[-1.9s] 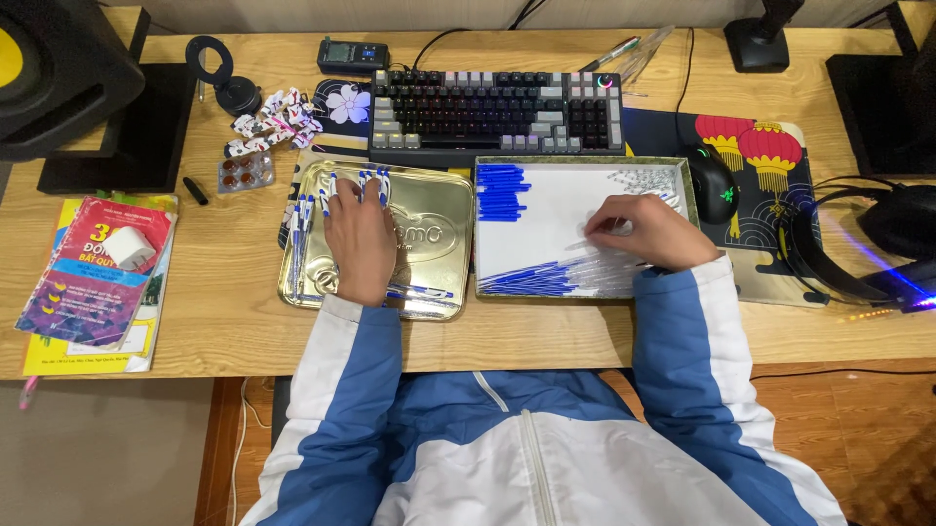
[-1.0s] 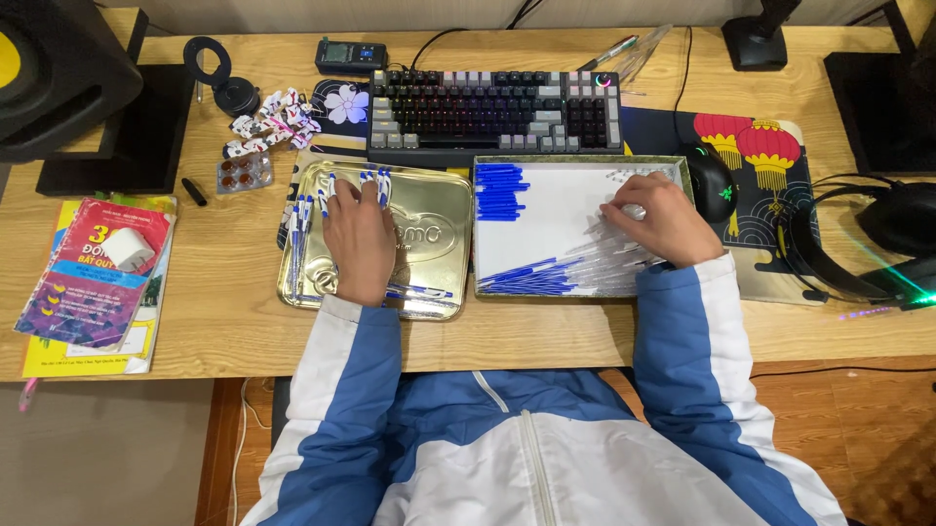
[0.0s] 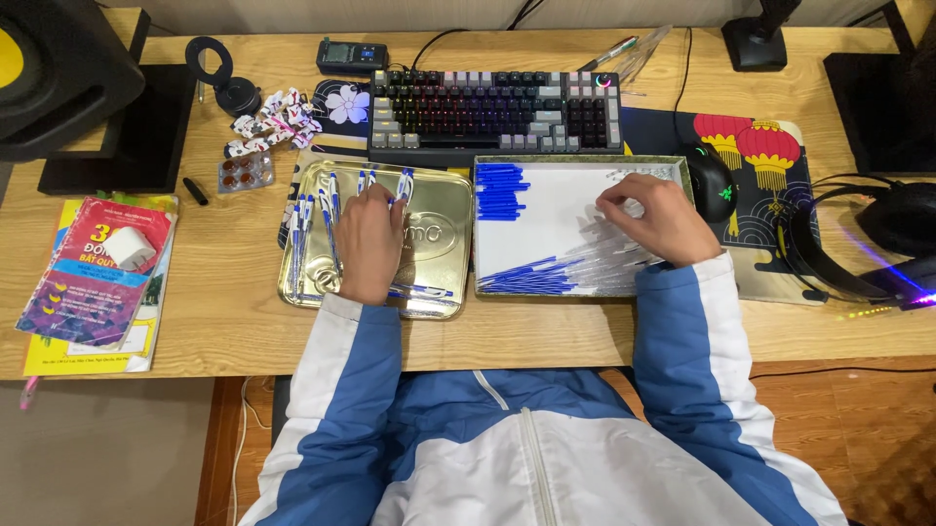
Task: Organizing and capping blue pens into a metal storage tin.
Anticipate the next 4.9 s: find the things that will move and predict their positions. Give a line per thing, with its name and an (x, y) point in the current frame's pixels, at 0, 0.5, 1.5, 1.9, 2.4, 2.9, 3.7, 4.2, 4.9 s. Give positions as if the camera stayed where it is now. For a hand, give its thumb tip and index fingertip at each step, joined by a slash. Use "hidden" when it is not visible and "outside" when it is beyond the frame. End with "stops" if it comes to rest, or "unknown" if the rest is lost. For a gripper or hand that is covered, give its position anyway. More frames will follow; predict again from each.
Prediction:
clear pen with white and blue clip: (398, 205) (407, 184) (498, 197) (493, 198) (473, 189) (473, 192) (473, 188) (501, 200) (519, 202)
left hand: (398, 205)/(389, 206) (410, 188)/(410, 184) (498, 200)/(515, 187) (489, 202)/(506, 189) (471, 193)/(490, 179) (471, 194)/(489, 177) (473, 191)/(487, 177) (498, 212)/(524, 191) (500, 221)/(524, 186)
right hand: (602, 207)/(599, 202) (657, 154)/(621, 176) (581, 235)/(577, 228) (580, 252)/(579, 249) (590, 245)/(590, 240) (589, 248)/(591, 242) (611, 251)/(600, 240) (539, 231)/(540, 230) (510, 233)/(523, 249)

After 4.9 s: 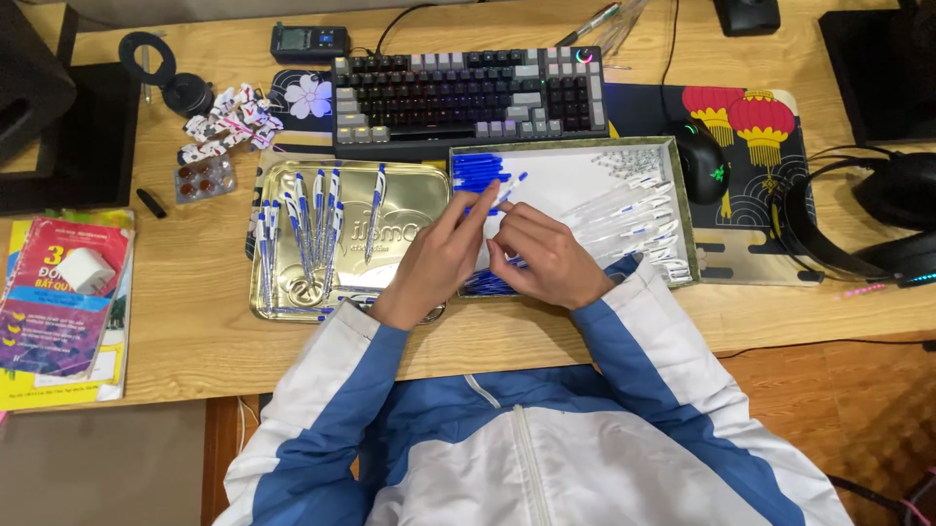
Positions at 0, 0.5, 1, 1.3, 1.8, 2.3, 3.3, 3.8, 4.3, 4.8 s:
clear pen with white and blue clip: (494, 205) (477, 203) (484, 203) (499, 211) (497, 228) (459, 205) (469, 204) (468, 202) (472, 197) (476, 211)
short blue plastic pen tube: hidden hidden hidden hidden hidden (557, 180) (489, 266) (497, 226) (487, 217) hidden
left hand: (476, 225)/(499, 187) (471, 221)/(488, 180) (470, 232)/(490, 182) (470, 231)/(504, 201) (491, 235)/(499, 224) (459, 212)/(473, 196) (468, 217)/(496, 184) (467, 215)/(496, 180) (467, 213)/(495, 180) (456, 225)/(480, 203)
right hand: (486, 240)/(501, 257) (477, 244)/(497, 261) (481, 245)/(497, 260) (516, 198)/(526, 239) (521, 208)/(532, 241) (573, 177)/(563, 174) (491, 271)/(484, 267) (505, 231)/(502, 220) (494, 228)/(493, 217) (507, 216)/(495, 195)

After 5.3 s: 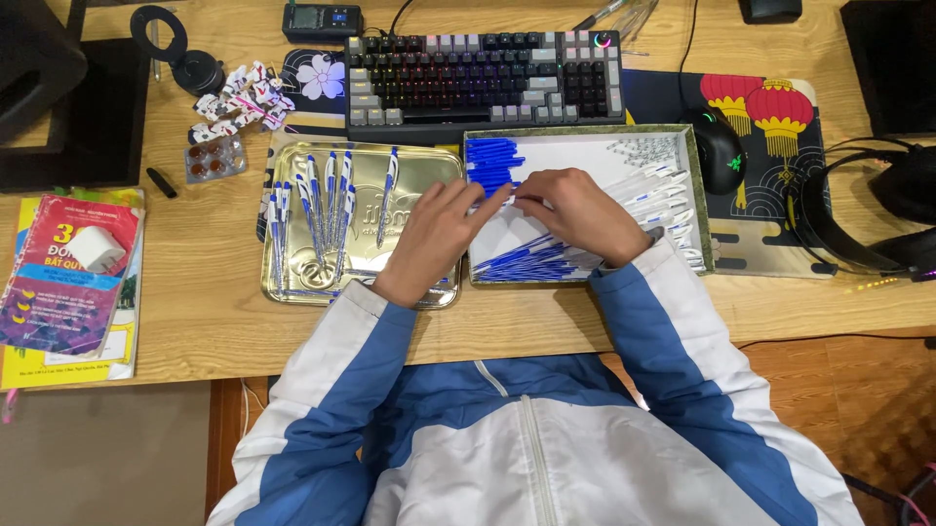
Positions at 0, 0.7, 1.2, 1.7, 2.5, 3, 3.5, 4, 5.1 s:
thin blue ink refill: (516, 197) (549, 180) (547, 194) (515, 259) hidden hidden hidden hidden hidden
left hand: (476, 211)/(505, 193) (469, 210)/(515, 184) (463, 205)/(503, 176) (469, 201)/(507, 169) (489, 210)/(500, 213) (493, 209)/(502, 212) (489, 204)/(500, 210) stops
right hand: (518, 203)/(514, 201) (585, 182)/(572, 180) (592, 194)/(577, 191) (519, 274)/(506, 262) (512, 223)/(505, 218) (523, 215)/(514, 219) (527, 203)/(512, 197) (604, 154)/(589, 136) (639, 138)/(635, 133)

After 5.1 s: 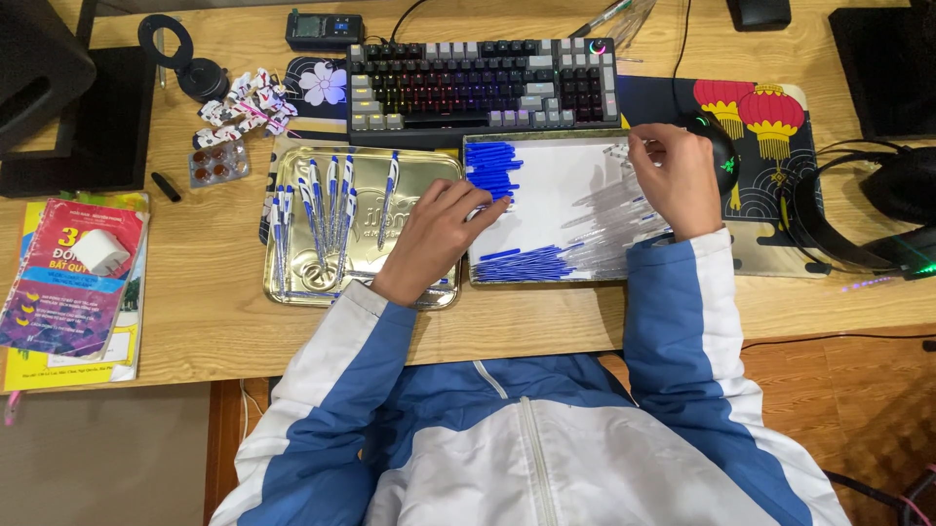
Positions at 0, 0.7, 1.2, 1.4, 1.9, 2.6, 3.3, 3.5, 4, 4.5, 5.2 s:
clear pen with white and blue clip: (497, 206) (507, 221) (536, 233) (613, 195) (603, 209) (585, 201) (562, 194) (558, 189) (553, 190) hidden hidden
left hand: (482, 212)/(502, 206) (506, 224)/(525, 197) (527, 243)/(539, 207) (526, 240)/(540, 198) (513, 232)/(536, 214) (522, 241)/(538, 215) (521, 243)/(520, 235) stops
right hand: (635, 141)/(630, 136) (566, 183)/(552, 157) (543, 233)/(539, 235) (609, 222)/(603, 217) (604, 248)/(599, 207) (610, 246)/(607, 186) (601, 230)/(598, 200) (599, 219)/(595, 206) (554, 206)/(568, 192) (643, 216)/(646, 204) (627, 204)/(640, 172)

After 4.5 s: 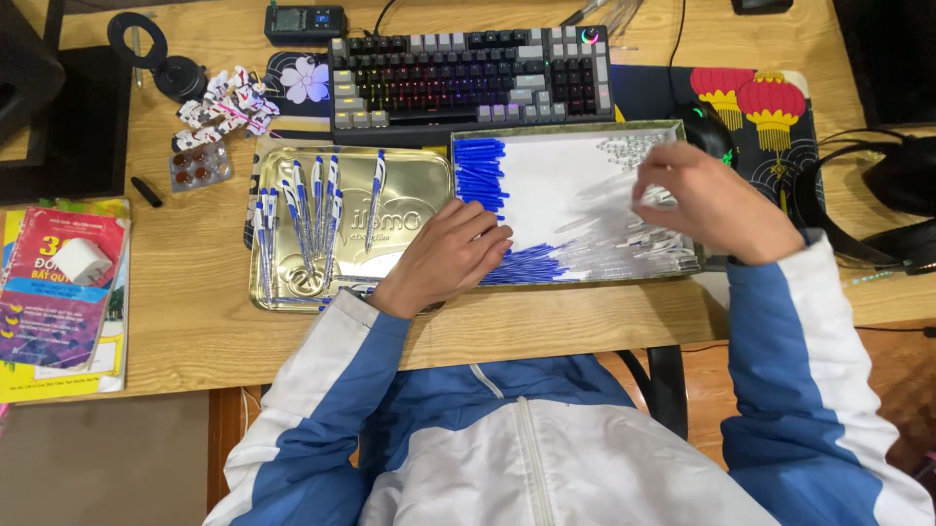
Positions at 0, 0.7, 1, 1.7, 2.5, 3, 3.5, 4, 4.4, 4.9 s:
bunch of clear pen barrels: (626, 238) (622, 235) (622, 237) (624, 242) (628, 243) (624, 246) (611, 252) (619, 253) (622, 247) (614, 250)
left hand: (510, 240)/(499, 241) (514, 245)/(502, 242) (511, 245)/(501, 245) (508, 243)/(497, 246) (519, 248)/(496, 247) (521, 249)/(508, 243) (566, 275)/(577, 238) (572, 286)/(591, 263) (574, 283)/(595, 278) (565, 289)/(577, 270)
right hand: (635, 214)/(638, 201) (619, 202)/(632, 167) (605, 203)/(628, 183) (618, 215)/(621, 196) (632, 210)/(620, 202) (650, 226)/(629, 208) (631, 255)/(610, 238) (624, 251)/(605, 249) (615, 268)/(593, 269) (626, 271)/(607, 264)

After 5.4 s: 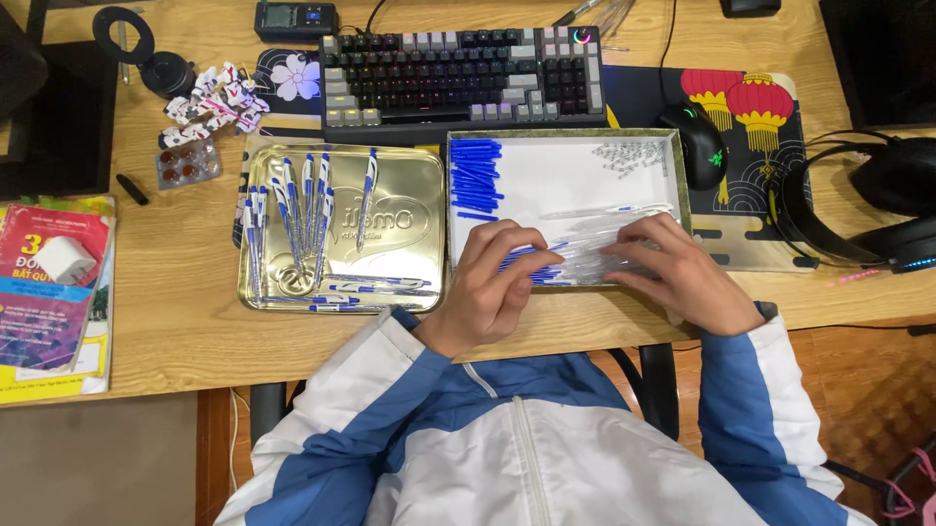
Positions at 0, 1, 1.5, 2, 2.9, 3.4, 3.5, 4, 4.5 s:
clear pen with white and blue clip: (366, 199) (388, 193) (399, 190) (434, 188) (446, 187) (450, 188) (450, 187) (460, 197) (454, 190)
bunch of clear pen barrels: (604, 247) (623, 232) stops
left hand: (524, 280)/(557, 258) (385, 177)/(385, 145) (419, 169)/(421, 161) (447, 191)/(460, 153) (452, 201)/(470, 154) (445, 221)/(469, 157) (438, 222)/(466, 159) (457, 214)/(484, 189) (460, 206)/(475, 175)
right hand: (611, 275)/(605, 254) (489, 204)/(504, 215) (486, 203)/(497, 215) (461, 236)/(458, 236) (457, 238)/(473, 242) (457, 246)/(483, 256) (464, 232)/(490, 253) (484, 184)/(501, 227) (495, 173)/(505, 199)

